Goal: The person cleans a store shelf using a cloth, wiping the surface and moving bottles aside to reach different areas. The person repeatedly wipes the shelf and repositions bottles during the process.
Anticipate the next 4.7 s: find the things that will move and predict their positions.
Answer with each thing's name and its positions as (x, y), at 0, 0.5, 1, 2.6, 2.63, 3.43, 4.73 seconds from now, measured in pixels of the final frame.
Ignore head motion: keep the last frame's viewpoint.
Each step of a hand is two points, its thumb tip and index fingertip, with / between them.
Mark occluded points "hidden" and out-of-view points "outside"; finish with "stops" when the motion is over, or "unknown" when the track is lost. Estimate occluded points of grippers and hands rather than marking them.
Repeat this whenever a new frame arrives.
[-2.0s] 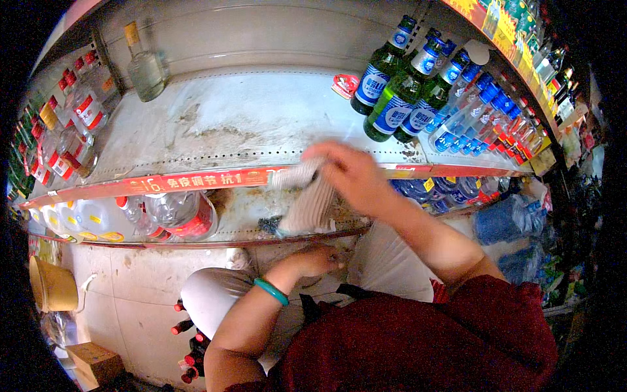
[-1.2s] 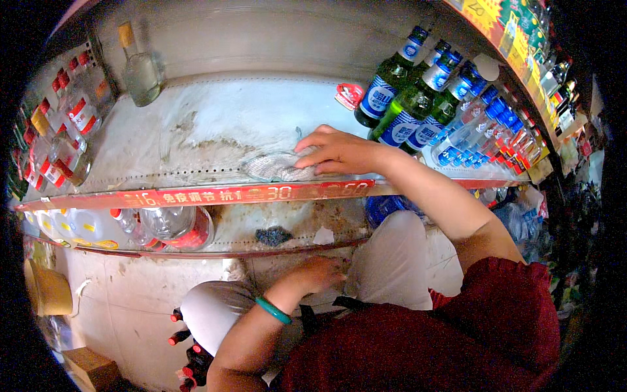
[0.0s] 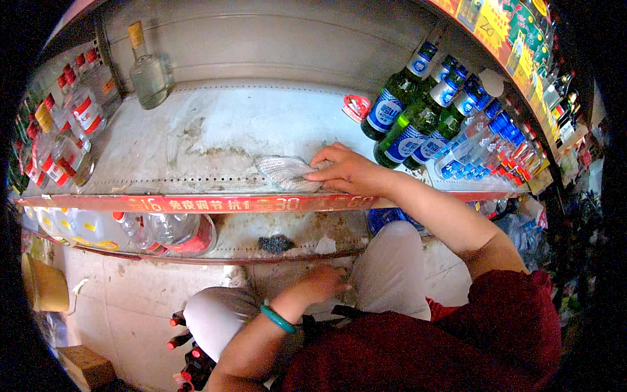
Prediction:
grey striped cloth: (290, 171) (243, 172) (205, 171) (208, 139) (215, 140) (215, 162) (201, 103)
left hand: (349, 288)/(343, 278) (347, 282)/(341, 271) (349, 280)/(344, 271) (350, 278)/(347, 265) stops
right hand: (326, 186)/(308, 180) (278, 184)/(263, 181) (228, 179)/(216, 175) (207, 141)/(206, 130) (215, 145)/(211, 134) (236, 174)/(220, 177) (206, 120)/(204, 117)

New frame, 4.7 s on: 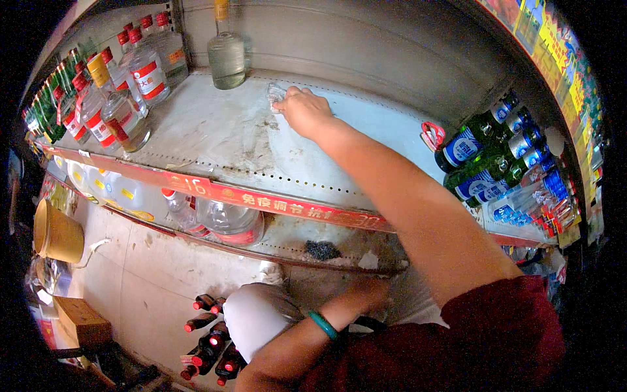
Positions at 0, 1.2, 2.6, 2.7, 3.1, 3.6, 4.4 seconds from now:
grey striped cloth: (280, 97) (257, 127) (395, 178) (365, 174) (262, 158) (243, 165) (363, 264)
left hand: (388, 297)/(386, 284) (389, 300)/(392, 280) (384, 301)/(379, 289) (384, 302)/(379, 289) (387, 304)/(381, 294) (387, 295)/(380, 283) (353, 272)/(354, 254)
right hand: (283, 115)/(280, 112) (268, 149)/(254, 148) (400, 191)/(394, 177) (373, 195)/(366, 183) (267, 181)/(260, 171) (236, 153)/(230, 149) (385, 268)/(374, 259)

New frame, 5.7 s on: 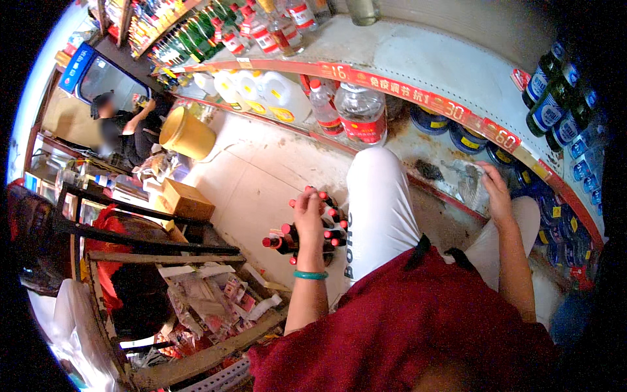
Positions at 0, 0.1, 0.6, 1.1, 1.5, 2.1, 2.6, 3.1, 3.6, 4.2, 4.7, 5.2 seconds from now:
grey striped cloth: (465, 186) (474, 183) (472, 179) (467, 177) (459, 182) (460, 184) (463, 168) (471, 84) (422, 27) (394, 27) (406, 36) (386, 31)
left hand: (316, 195)/(318, 190) (336, 178)/(337, 171) (465, 194)/(462, 182) (447, 179)/(450, 171) (445, 182)/(452, 171) (449, 187)/(455, 175) (442, 184)/(446, 173) (460, 190)/(459, 182) (470, 202)/(475, 198) (474, 208)/(473, 208) (471, 204)/(469, 205) (477, 198)/(477, 193)
right hand: (484, 176)/(478, 168) (490, 173)/(483, 164) (493, 175)/(485, 164) (495, 173)/(489, 169) (483, 183)/(477, 176) (473, 189)/(472, 170) (483, 160)/(478, 144) (482, 64)/(471, 56) (419, 11)/(418, 9) (393, 27)/(392, 18) (413, 41)/(404, 32) (390, 33)/(384, 26)

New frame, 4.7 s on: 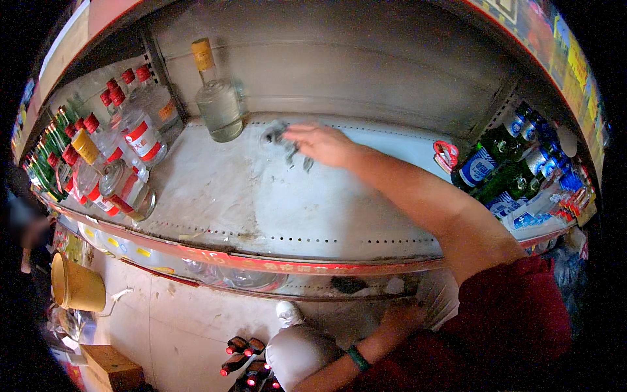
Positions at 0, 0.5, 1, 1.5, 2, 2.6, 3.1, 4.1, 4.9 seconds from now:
grey striped cloth: (287, 141) (258, 137) (272, 172) (205, 202) (216, 210) (190, 226) (261, 240) (290, 242) (326, 276)
left hand: (416, 315)/(413, 314) (422, 310)/(419, 302) (419, 309)/(417, 303) (426, 307)/(430, 301) (424, 305)/(426, 295) (433, 307)/(436, 288) (415, 310)/(413, 308) (414, 314)/(410, 305) (408, 312)/(409, 296)
right hand: (298, 148)/(284, 135) (264, 140)/(254, 129) (291, 182)/(275, 168) (226, 209)/(206, 201) (231, 205)/(207, 193) (192, 217)/(169, 227) (261, 231)/(239, 245) (288, 241)/(256, 243) (330, 283)/(301, 275)

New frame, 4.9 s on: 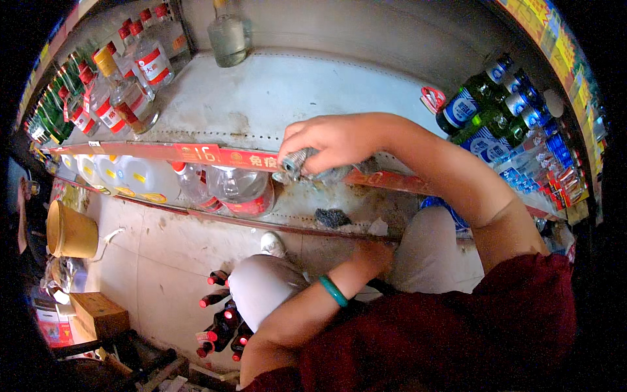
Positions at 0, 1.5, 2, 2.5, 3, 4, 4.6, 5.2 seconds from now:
grey striped cloth: (306, 167) (340, 233) (341, 229) (367, 92) (289, 129) (233, 124) (201, 108) (220, 120)
left hand: (389, 249)/(391, 234) (391, 291)/(389, 290) (393, 283)/(390, 278) (389, 276)/(387, 272) (399, 275)/(399, 271) (409, 268)/(409, 261) (426, 248)/(428, 225) (416, 258)/(415, 252)
right hand: (308, 174)/(283, 165) (347, 235)/(339, 225) (347, 224)/(342, 215) (383, 46)/(363, 30) (311, 148)/(282, 145) (235, 138)/(213, 142) (195, 120)/(182, 114) (219, 142)/(201, 134)

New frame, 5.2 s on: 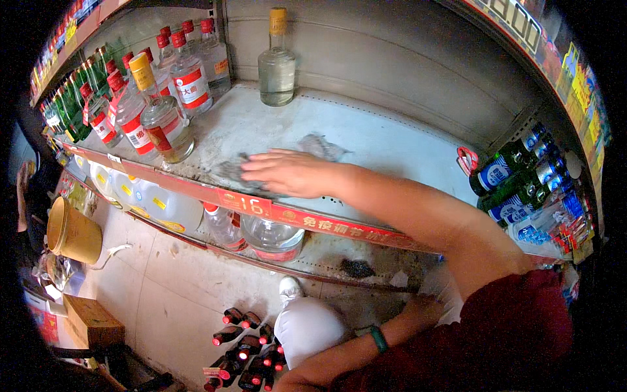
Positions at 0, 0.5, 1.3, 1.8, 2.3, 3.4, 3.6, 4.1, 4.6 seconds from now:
grey striped cloth: (274, 165) (300, 140) (298, 160) stops
clear unlabeled glass bottle with yellow cap: (277, 70) (277, 70) (282, 69) (327, 75) (368, 118) (303, 324) (253, 299) (203, 269) (211, 268)
left hand: (439, 312)/(438, 306) (436, 312)/(434, 305) (438, 304)/(437, 300) (437, 306)/(434, 304) (432, 291)/(431, 285) (294, 304)/(266, 299) (245, 289)/(224, 285) (193, 261)/(184, 260) (203, 260)/(198, 260)
right hand: (267, 186)/(247, 173) (264, 157)/(253, 142) (268, 34)/(277, 29) (320, 33)/(327, 31) (381, 67)/(379, 52) (307, 332)/(302, 275) (364, 221)/(362, 182) (397, 200)/(394, 183) (409, 204)/(400, 185)

